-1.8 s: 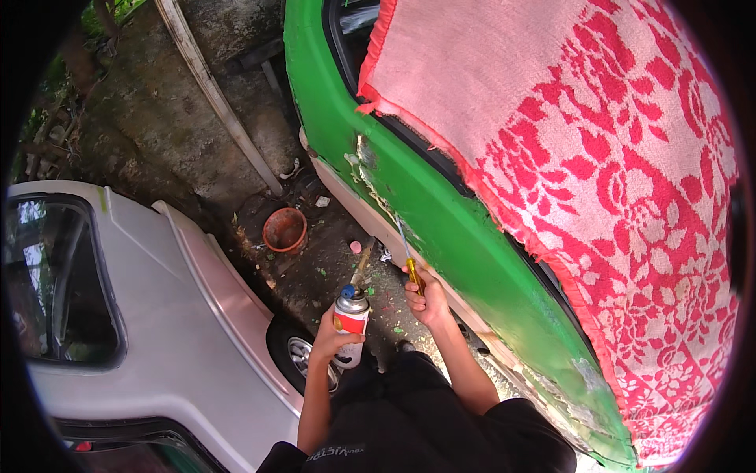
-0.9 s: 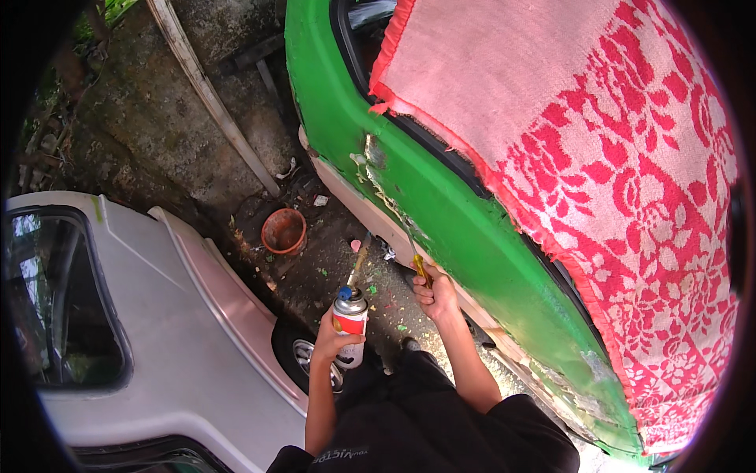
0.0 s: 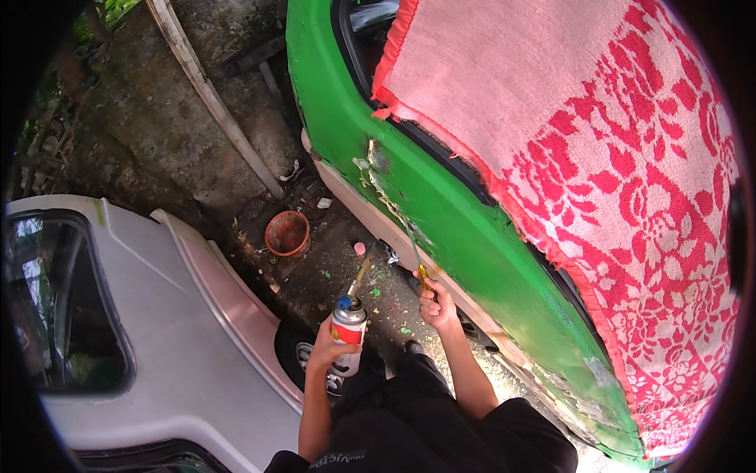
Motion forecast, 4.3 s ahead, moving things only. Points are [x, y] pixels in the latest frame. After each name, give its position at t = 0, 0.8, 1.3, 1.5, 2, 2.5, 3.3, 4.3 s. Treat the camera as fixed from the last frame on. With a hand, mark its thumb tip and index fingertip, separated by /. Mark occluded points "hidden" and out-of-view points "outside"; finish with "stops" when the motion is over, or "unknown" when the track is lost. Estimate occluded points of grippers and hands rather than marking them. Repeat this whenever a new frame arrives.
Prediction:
red and white gas canister with torch head: [347, 331] [364, 304] [343, 311] [337, 315] [338, 315] [336, 319] [336, 322] [355, 295]
yellow-handled screwdriver: [421, 266] [416, 265] [423, 272] [422, 272] [415, 263] [426, 273] [412, 256] [408, 254]
left hand: [361, 349]/[358, 318] [372, 323]/[374, 295] [353, 330]/[353, 300] [348, 332]/[347, 303] [349, 335]/[349, 305] [349, 337]/[347, 306] [348, 339]/[348, 309] [361, 313]/[363, 286]
right hand: [429, 279]/[416, 273] [425, 273]/[416, 285] [429, 279]/[421, 290] [430, 277]/[420, 288] [426, 271]/[415, 281] [433, 280]/[424, 290] [420, 263]/[413, 271] [414, 264]/[415, 255]

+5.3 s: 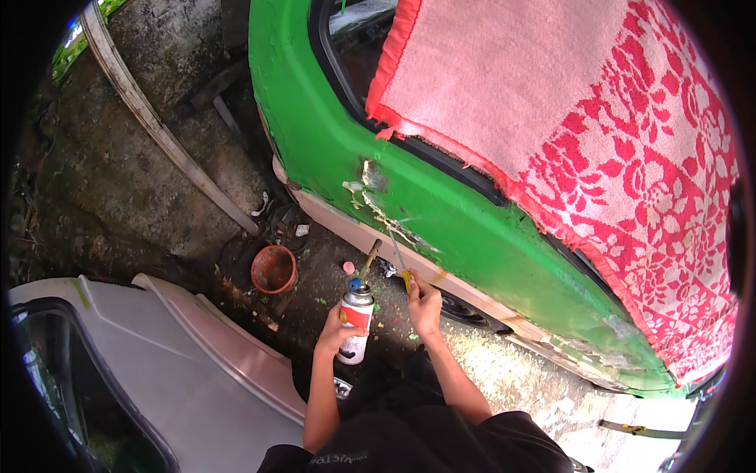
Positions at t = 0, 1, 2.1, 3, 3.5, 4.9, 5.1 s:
red and white gas canister with torch head: [356, 316] [350, 320] [368, 328] [324, 346] [330, 348] [349, 336] [353, 333]
yellow-handled screwdriver: [405, 271] [414, 274] [409, 266] [407, 256] [406, 255] [422, 258] [426, 263]
left hand: [366, 333]/[364, 306] [359, 336]/[355, 308] [385, 342]/[372, 314] [342, 357]/[328, 332] [348, 360]/[333, 333] [366, 350]/[355, 322] [369, 348]/[358, 319]
right hand: [413, 282]/[413, 270] [422, 285]/[419, 275] [418, 275]/[416, 263] [416, 263]/[412, 253] [415, 265]/[410, 254] [430, 265]/[426, 255] [435, 269]/[432, 257]

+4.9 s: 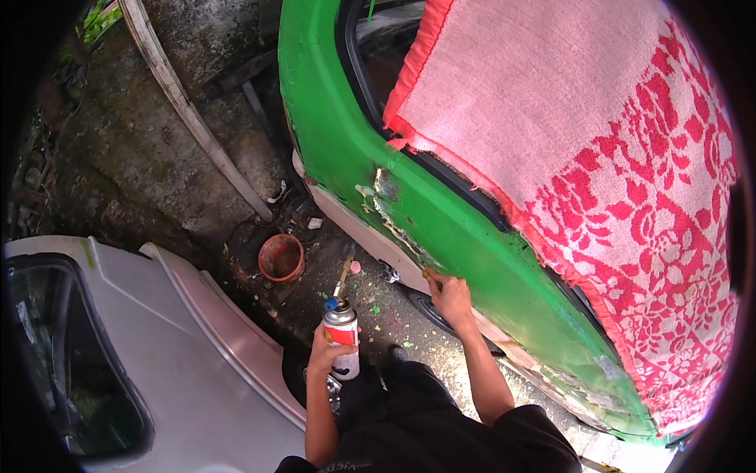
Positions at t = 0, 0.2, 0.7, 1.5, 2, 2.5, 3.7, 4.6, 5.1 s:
red and white gas canister with torch head: [341, 333] [346, 331] [346, 331] [352, 332] [332, 335] [313, 338] [317, 345] [325, 331] [322, 330]
yellow-handled screwdriver: [425, 268] [428, 273] [420, 279] [419, 286] [420, 284] [417, 274] [413, 262] [338, 285] [338, 276]
right hand: [432, 277]/[429, 266] [436, 281]/[434, 269] [431, 285]/[418, 294] [413, 300]/[417, 292] [421, 301]/[426, 277] [421, 288]/[424, 272] [417, 275]/[420, 268] [340, 306]/[350, 304] [337, 300]/[346, 312]

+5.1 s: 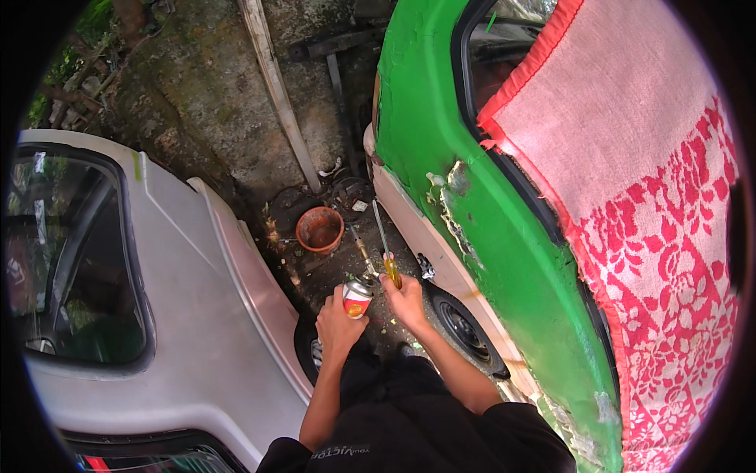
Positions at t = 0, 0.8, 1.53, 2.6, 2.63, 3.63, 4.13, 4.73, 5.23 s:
red and white gas canister with torch head: [357, 302] [373, 307] [368, 303] [371, 305] [371, 303] [370, 296] [367, 296] [367, 296] [374, 291]
yellow-handled screwdriver: [387, 254] [460, 261] [456, 265] [457, 264] [456, 262] stops
left hand: [364, 318]/[342, 289] [384, 322]/[366, 297] [382, 316]/[365, 292] [385, 319]/[369, 297] [386, 318]/[369, 297] [387, 312]/[368, 289] [383, 309]/[366, 285] [385, 310]/[367, 287] [389, 308]/[371, 282]
right hand: [380, 276]/[384, 290] [463, 273]/[462, 265] [458, 275]/[461, 266] [464, 280]/[462, 271] [462, 279]/[460, 269] [463, 274]/[458, 266] [460, 273]/[455, 264] [459, 274]/[455, 267] [461, 269]/[457, 259]

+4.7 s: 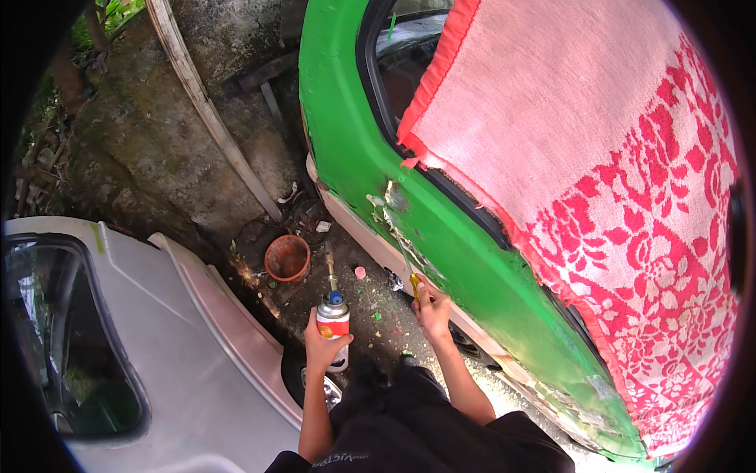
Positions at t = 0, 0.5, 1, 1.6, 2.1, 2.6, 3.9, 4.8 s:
right hand: [421, 286]/[416, 278] [423, 279]/[418, 270] [425, 281]/[420, 273] [422, 287]/[410, 288] [417, 285]/[404, 279] [422, 293]/[408, 294] [419, 286]/[405, 291] [426, 293]/[413, 298]

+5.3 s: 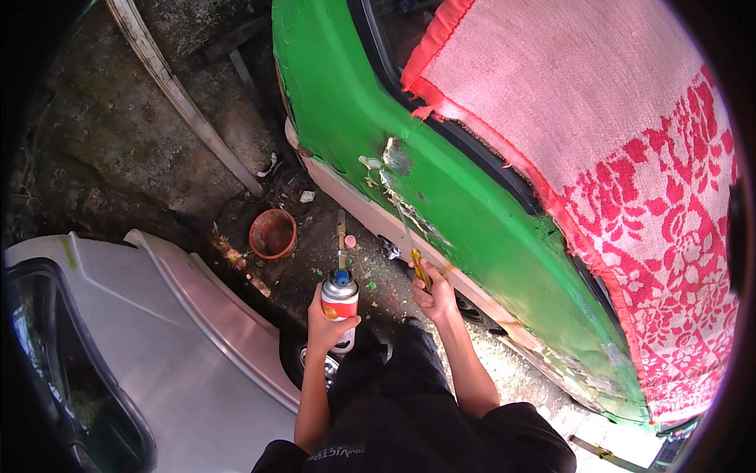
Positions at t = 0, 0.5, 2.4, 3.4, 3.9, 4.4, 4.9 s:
red and white gas canister with torch head: [340, 304] [336, 301] [346, 313] [336, 319] [348, 316] stops
yellow-handled screwdriver: [415, 251] [415, 250] [427, 266] stops
left hand: [360, 317]/[340, 292] [356, 315]/[337, 290] [366, 329]/[348, 302] [357, 334]/[338, 307] [366, 331]/[349, 303] stops
right hand: [424, 261]/[410, 267] [427, 258]/[410, 258] [433, 275]/[419, 279] stops

